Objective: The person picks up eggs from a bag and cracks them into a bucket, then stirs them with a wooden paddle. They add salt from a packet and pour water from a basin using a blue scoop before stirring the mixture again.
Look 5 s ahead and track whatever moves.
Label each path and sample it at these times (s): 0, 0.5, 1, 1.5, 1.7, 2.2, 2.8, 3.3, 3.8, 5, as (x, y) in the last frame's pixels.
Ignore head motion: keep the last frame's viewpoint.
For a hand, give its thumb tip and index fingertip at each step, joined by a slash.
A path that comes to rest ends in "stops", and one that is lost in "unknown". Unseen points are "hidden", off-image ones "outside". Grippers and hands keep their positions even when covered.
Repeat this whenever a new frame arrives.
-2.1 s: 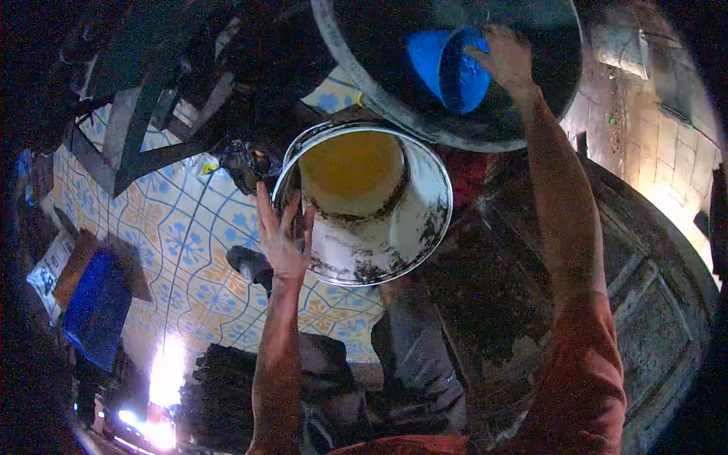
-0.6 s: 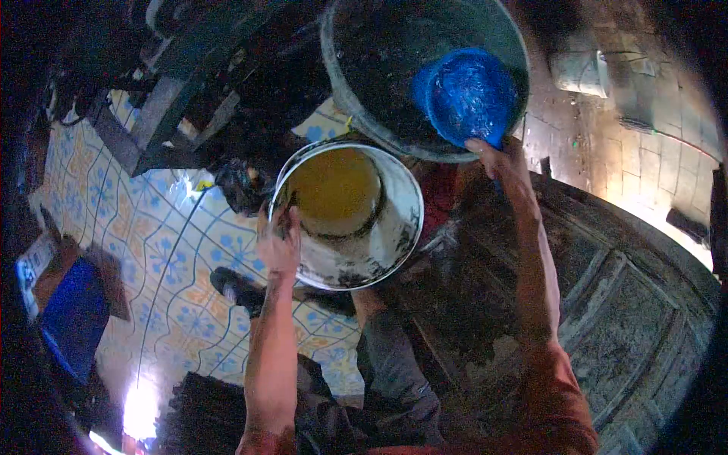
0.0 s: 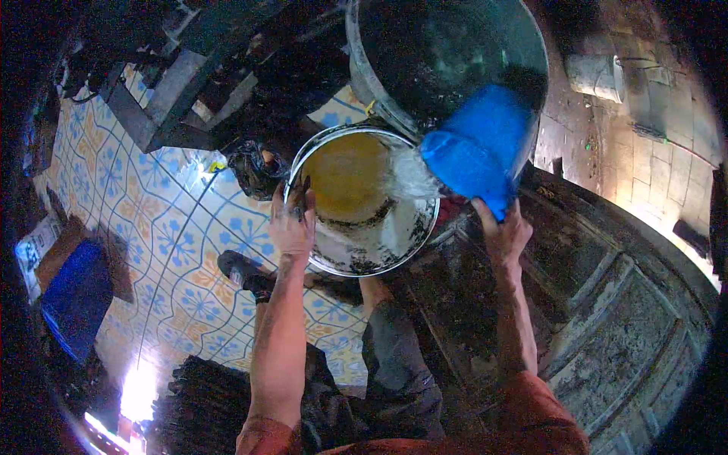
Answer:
blue plastic scoop: (478, 148) (468, 127) (436, 59) (453, 53) (472, 76) (471, 135) (476, 66) (424, 63) (458, 50) (479, 68)
right hand: (476, 204)/(500, 195) (469, 180)/(482, 168) (440, 92)/(453, 86) (473, 87)/(472, 93) (488, 112)/(491, 112) (478, 197)/(500, 193) (478, 120)/(492, 112) (436, 87)/(450, 86) (476, 86)/(478, 92) (485, 122)/(494, 112)

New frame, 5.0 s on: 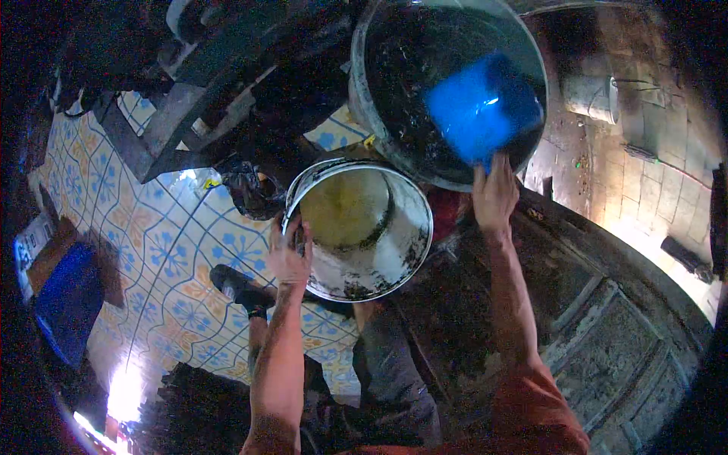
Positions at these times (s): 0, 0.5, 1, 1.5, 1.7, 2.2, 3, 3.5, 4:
blue plastic scoop: (482, 109) (429, 92) (446, 89) (472, 168) (473, 180) (469, 186) (442, 102) (494, 111) (482, 171)
right hand: (483, 163)/(493, 155) (433, 119)/(445, 113) (469, 126)/(468, 132) (481, 219)/(499, 213) (476, 245)/(490, 246) (467, 234)/(475, 220) (461, 133)/(470, 136) (510, 154)/(507, 161) (489, 226)/(497, 219)

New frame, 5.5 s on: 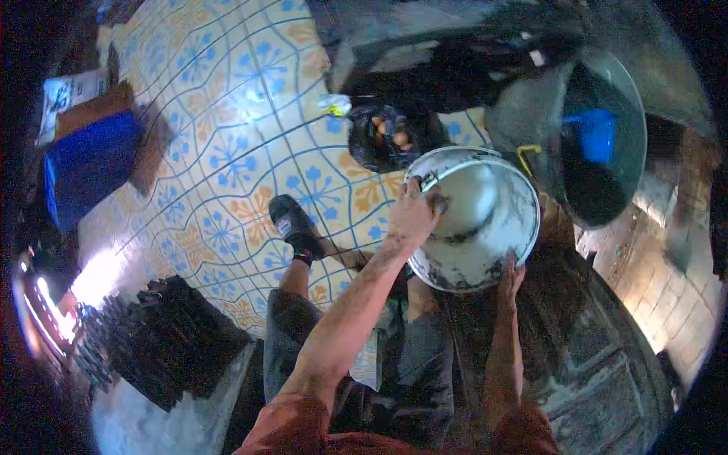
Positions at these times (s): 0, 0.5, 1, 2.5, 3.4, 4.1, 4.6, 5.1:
stained white bucket: (470, 220) (352, 266) (229, 180) (190, 128) (191, 127) (220, 126) (219, 128) (214, 127)
left hand: (442, 204)/(435, 191) (290, 264)/(283, 256) (174, 189)/(180, 185) (182, 173)/(176, 172) (179, 176)/(178, 174) (189, 195)/(178, 185) (165, 270)/(157, 260) (153, 299)/(150, 286)
right hand: (510, 251)/(508, 248) (437, 283)/(443, 273) (301, 169)/(324, 160) (298, 134)/(300, 124) (283, 135)/(288, 134) (264, 144)/(272, 140) (253, 123)/(276, 101) (226, 113)/(257, 93)

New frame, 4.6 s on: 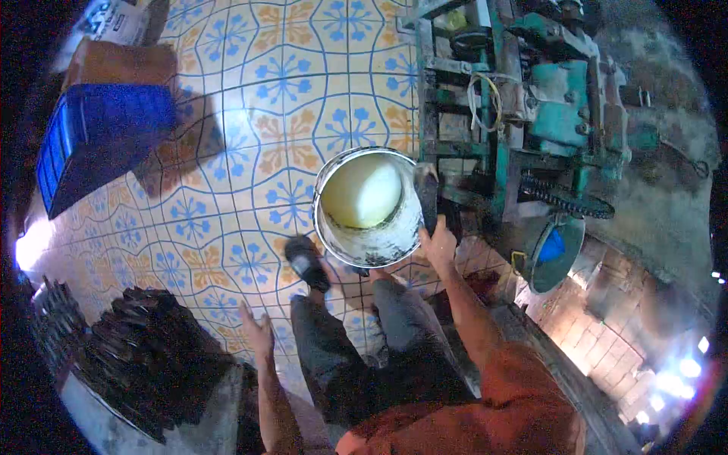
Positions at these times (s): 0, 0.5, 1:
stained white bucket: (370, 207) (361, 202) (364, 184)
left hand: (265, 315)/(244, 303) (202, 336)/(195, 321) (125, 212)/(128, 206)
right hand: (422, 227)/(439, 218) (405, 211)/(432, 209) (363, 191)/(382, 189)

